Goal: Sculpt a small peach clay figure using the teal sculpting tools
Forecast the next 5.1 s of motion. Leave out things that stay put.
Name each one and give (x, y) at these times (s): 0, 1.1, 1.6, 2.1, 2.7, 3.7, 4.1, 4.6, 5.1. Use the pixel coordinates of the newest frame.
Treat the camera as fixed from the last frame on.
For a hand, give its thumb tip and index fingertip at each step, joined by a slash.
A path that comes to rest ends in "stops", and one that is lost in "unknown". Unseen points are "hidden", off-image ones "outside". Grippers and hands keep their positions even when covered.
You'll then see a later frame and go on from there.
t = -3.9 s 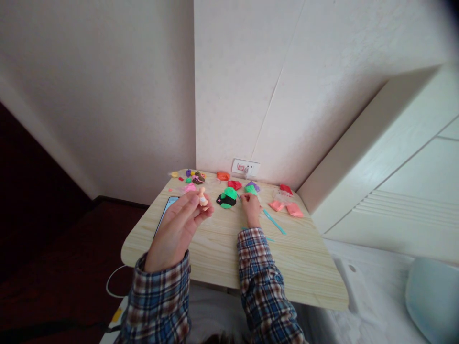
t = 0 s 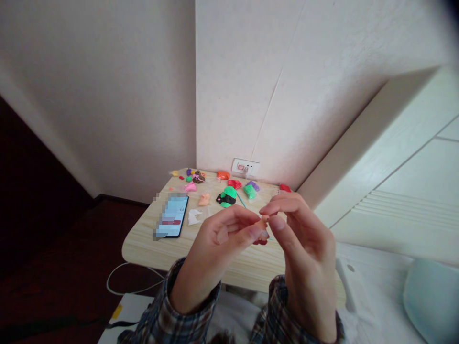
small peach and white clay figure: (264, 228) (218, 206) (218, 205) (219, 206) (239, 215) (248, 219) (248, 219) (252, 221) (240, 211)
left hand: (267, 225)/(268, 232) (218, 202)/(219, 204) (220, 201)/(221, 205) (222, 201)/(223, 204) (240, 211)/(241, 213) (251, 226)/(248, 215) (251, 226)/(248, 215) (255, 227)/(252, 218) (237, 204)/(242, 205)

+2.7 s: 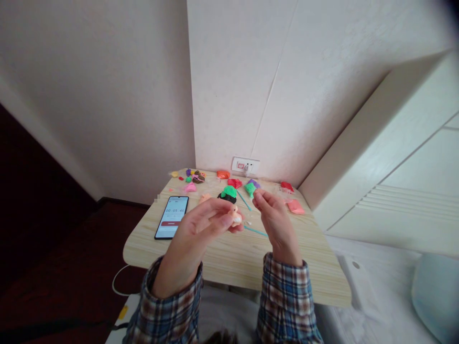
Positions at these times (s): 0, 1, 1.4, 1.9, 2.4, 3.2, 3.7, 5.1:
small peach and white clay figure: (236, 217) (245, 221) (245, 221) (249, 223) (236, 213) (242, 212) (234, 205) (236, 204)
left hand: (237, 212)/(238, 214) (249, 228)/(244, 217) (249, 228)/(245, 217) (253, 229)/(249, 220) (233, 206)/(238, 207) (245, 211)/(239, 213) (229, 201)/(234, 198) (242, 207)/(241, 202)
right hand: (256, 191)/(252, 200) (257, 223)/(259, 228) (256, 222)/(259, 226) (263, 220)/(268, 222) (251, 220)/(252, 217) (246, 219)/(250, 223) (250, 225)/(251, 236) (264, 214)/(267, 215)

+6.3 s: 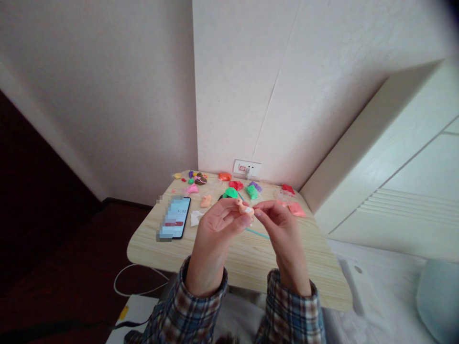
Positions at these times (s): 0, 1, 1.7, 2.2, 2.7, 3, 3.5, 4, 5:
small peach and white clay figure: (246, 209) (246, 204) (247, 204) (247, 204) (253, 209) (256, 214) stops
left hand: (251, 215)/(242, 204) (250, 209)/(242, 201) (249, 209)/(243, 203) (250, 208)/(243, 205) (255, 214)/(252, 209) (256, 218)/(256, 211) (257, 222)/(257, 214) (260, 224)/(259, 218) (258, 222)/(256, 213)
right hand: (252, 210)/(254, 212) (250, 213)/(253, 215) (254, 211)/(256, 214) (251, 211)/(252, 208) (262, 212)/(263, 214) (262, 216)/(263, 219) (264, 222)/(264, 222) (267, 223)/(268, 230) (288, 212)/(282, 218)

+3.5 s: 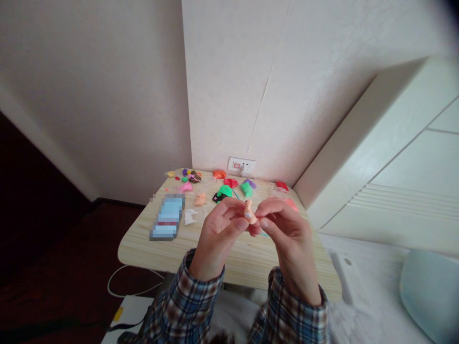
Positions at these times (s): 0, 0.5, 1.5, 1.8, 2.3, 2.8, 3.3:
small peach and white clay figure: (250, 213) (250, 213) (248, 213) (246, 210) (244, 209) (243, 208) (266, 230)
left hand: (248, 218)/(250, 211) (251, 220)/(251, 215) (250, 218)/(248, 210) (247, 215)/(245, 210) (245, 215)/(242, 209) (245, 214)/(241, 207) (268, 238)/(263, 228)
right hand: (256, 218)/(256, 218) (259, 219)/(261, 227) (280, 208)/(275, 214) (274, 203)/(271, 209) (269, 206)/(272, 208) (279, 207)/(276, 214) (282, 216)/(286, 221)

